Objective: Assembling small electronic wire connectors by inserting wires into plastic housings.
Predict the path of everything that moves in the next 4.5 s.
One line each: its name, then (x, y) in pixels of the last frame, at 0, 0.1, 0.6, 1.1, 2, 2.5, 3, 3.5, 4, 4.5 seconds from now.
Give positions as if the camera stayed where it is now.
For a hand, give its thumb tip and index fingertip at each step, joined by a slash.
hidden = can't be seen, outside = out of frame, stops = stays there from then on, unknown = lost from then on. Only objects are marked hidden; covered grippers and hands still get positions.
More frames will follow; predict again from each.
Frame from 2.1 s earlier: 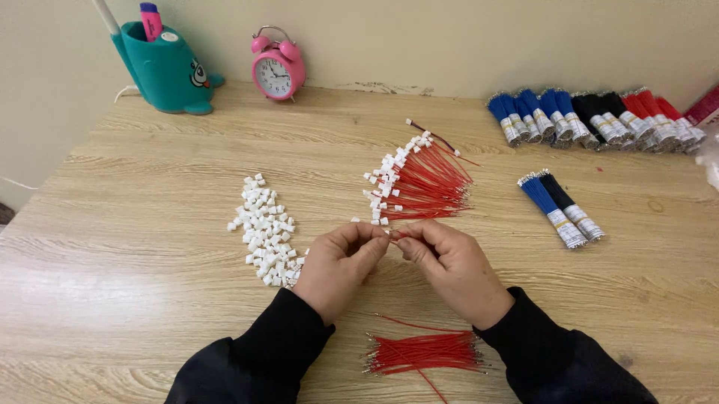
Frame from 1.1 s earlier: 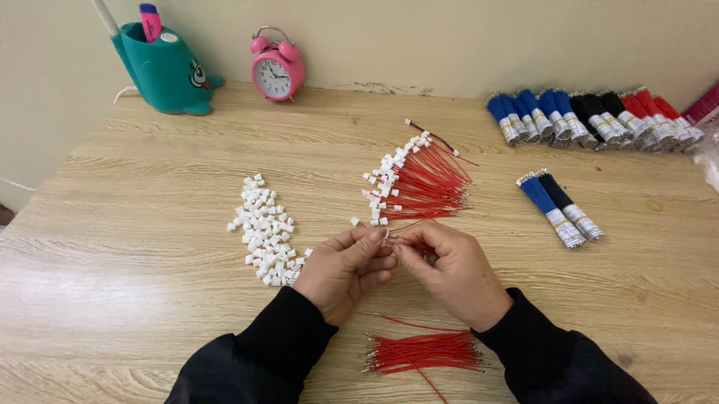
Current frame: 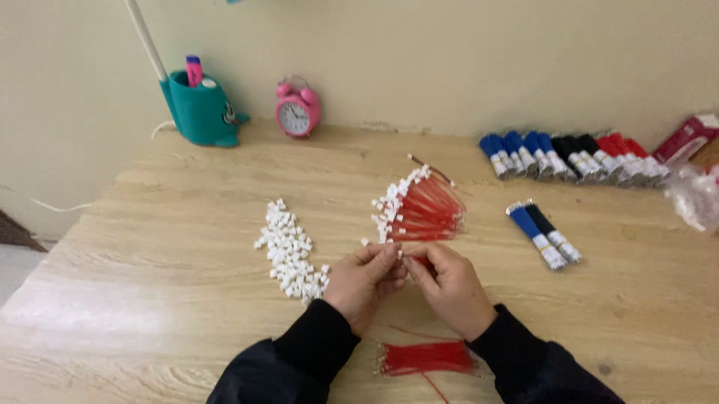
small bunch of a few red wires: (416, 257) (413, 253) (407, 239) (400, 238) (413, 247) (409, 253) (413, 252) (419, 254) stops
white plastic connector housing: (400, 254) (397, 251) (379, 246) (377, 230) (370, 247) hidden hidden hidden hidden hidden
left hand: (394, 249)/(397, 252) (392, 251)/(396, 247) (373, 252)/(375, 253) (383, 252)/(387, 237) (323, 253)/(328, 254) (392, 253)/(392, 255) (391, 255)/(394, 252) (383, 253)/(389, 245) (386, 256)/(388, 242) (389, 256)/(388, 245)
right hand: (406, 262)/(398, 251) (406, 261)/(405, 259) (418, 242)/(408, 230) (408, 247)/(398, 242) (414, 252)/(404, 250) (406, 257)/(399, 256) (405, 253)/(401, 250) (408, 256)/(405, 254) (410, 259)/(409, 258) (412, 258)/(413, 259)

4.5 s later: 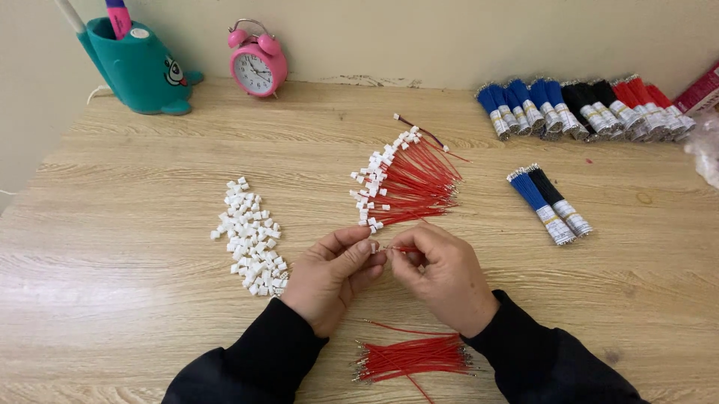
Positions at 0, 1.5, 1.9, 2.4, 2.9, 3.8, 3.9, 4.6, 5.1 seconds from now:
small bunch of a few red wires: (404, 249) (385, 252) (386, 252) (388, 245) (392, 244) stops
white plastic connector housing: (375, 247) (345, 238) hidden hidden hidden hidden hidden hidden hidden
left hand: (367, 248)/(367, 234) (333, 273)/(329, 266) (367, 256)/(371, 244) (376, 248)/(379, 245) (372, 247)/(374, 245) (360, 245)/(369, 235) (361, 246)/(369, 236) stops
right hand: (393, 255)/(394, 256) (384, 257)/(377, 256) (383, 258)/(379, 256) (388, 244)/(380, 254) (386, 248)/(381, 247) (384, 253)/(386, 248) stops

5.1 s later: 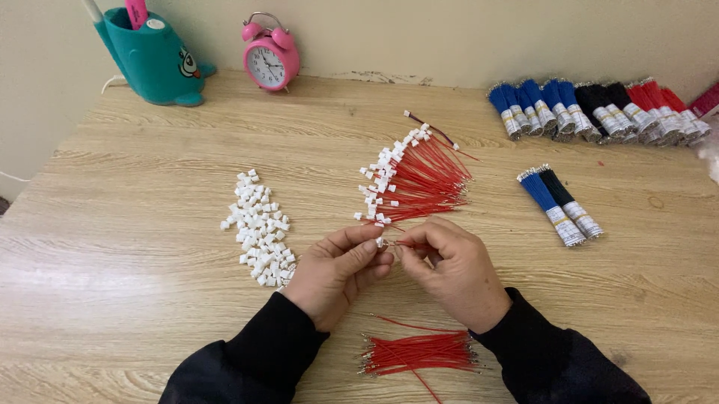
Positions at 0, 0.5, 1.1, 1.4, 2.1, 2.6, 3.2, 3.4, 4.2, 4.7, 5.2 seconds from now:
small bunch of a few red wires: (406, 244) (407, 244) (405, 247) (401, 236) (405, 229) (399, 240) (404, 241) (403, 242) (403, 247) (403, 227) (408, 238)
white plastic connector housing: (381, 241) (381, 241) (384, 244) (374, 239) (354, 231) (354, 231) hidden hidden hidden hidden hidden
left hand: (373, 244)/(380, 233) (373, 243)/(379, 233) (379, 245)/(383, 235) (382, 236)/(384, 226) (290, 222)/(284, 214) (324, 227)/(325, 217) (373, 232)/(380, 233) (370, 231)/(380, 232) (381, 232)/(384, 238) (375, 217)/(375, 215) (354, 244)/(353, 226)
right hand: (398, 248)/(400, 244) (400, 248)/(400, 242) (397, 249)/(394, 246) (404, 236)/(393, 230) (414, 231)/(408, 227) (401, 245)/(396, 241) (404, 245)/(400, 240) (405, 244)/(400, 238) (398, 249)/(393, 246) (410, 242)/(400, 233) outside/(400, 331)

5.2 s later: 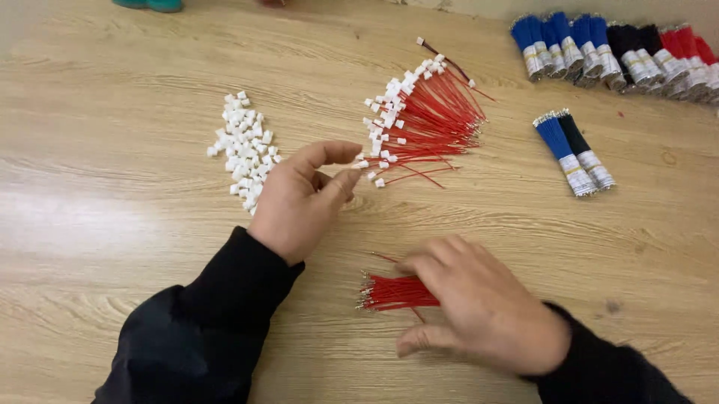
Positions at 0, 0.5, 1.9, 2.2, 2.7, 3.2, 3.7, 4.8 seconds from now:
bundle of loose red wires: (410, 292) (401, 287) (412, 299) (412, 299) (427, 307) (418, 304) stops
handful of red wires: hidden hidden (396, 250) (408, 249) (500, 195) (491, 208) (471, 182) (427, 187)
left hand: (360, 173)/(360, 154) (364, 191)/(370, 173) (386, 257)/(386, 221) (398, 257)/(387, 212) (408, 310)/(405, 302) (366, 221)/(361, 170) (388, 159)/(379, 150) (307, 206)/(292, 191)
right hand: (394, 353)/(403, 268) (401, 291)/(414, 284) (410, 261)/(395, 250) (409, 264)/(405, 261) (495, 195)/(466, 192) (482, 208)/(472, 200) (464, 183)/(445, 180) (405, 197)/(403, 190)

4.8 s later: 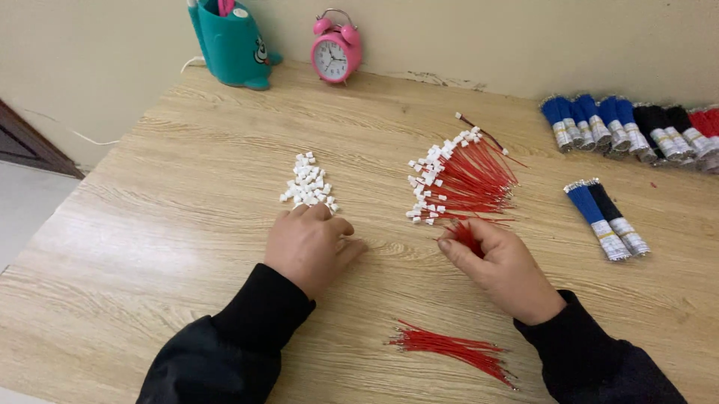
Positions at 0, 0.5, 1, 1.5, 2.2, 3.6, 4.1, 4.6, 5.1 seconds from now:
left hand: (360, 247)/(348, 233) (381, 234)/(379, 227) (421, 237)/(422, 230) (420, 244)/(423, 229) (422, 245)/(428, 232) (349, 261)/(347, 243) (380, 236)/(377, 230) (439, 239)/(440, 230) (421, 223)/(431, 225)
right hand: (445, 245)/(443, 240) (450, 240)/(443, 235) (449, 244)/(448, 242) (448, 247)/(449, 248) (446, 246)/(451, 248) (462, 226)/(454, 226) (453, 229)/(444, 232) (450, 228)/(443, 235) (452, 236)/(450, 230)

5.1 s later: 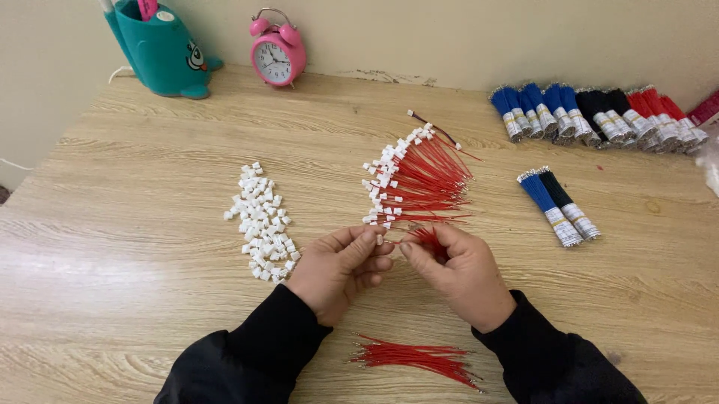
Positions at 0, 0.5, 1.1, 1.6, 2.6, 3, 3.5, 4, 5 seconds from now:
handful of red wires: (428, 241) (425, 241) (415, 245) (491, 205) (431, 244) (433, 246) (432, 249) (429, 249) (502, 197)
left hand: (372, 233)/(384, 233) (376, 235)/(388, 237) (387, 239)/(393, 240) (377, 227)/(372, 214) (360, 249)/(358, 249) (376, 232)/(388, 225) (382, 241)/(390, 229) (384, 244)/(390, 232) (366, 229)/(374, 210)
right hand: (403, 245)/(401, 238) (399, 248)/(400, 241) (400, 251)/(400, 240) (477, 202)/(459, 200) (406, 249)/(398, 236) (408, 250)/(400, 239) (407, 257)/(410, 261) (413, 255)/(422, 266) (490, 196)/(477, 192)

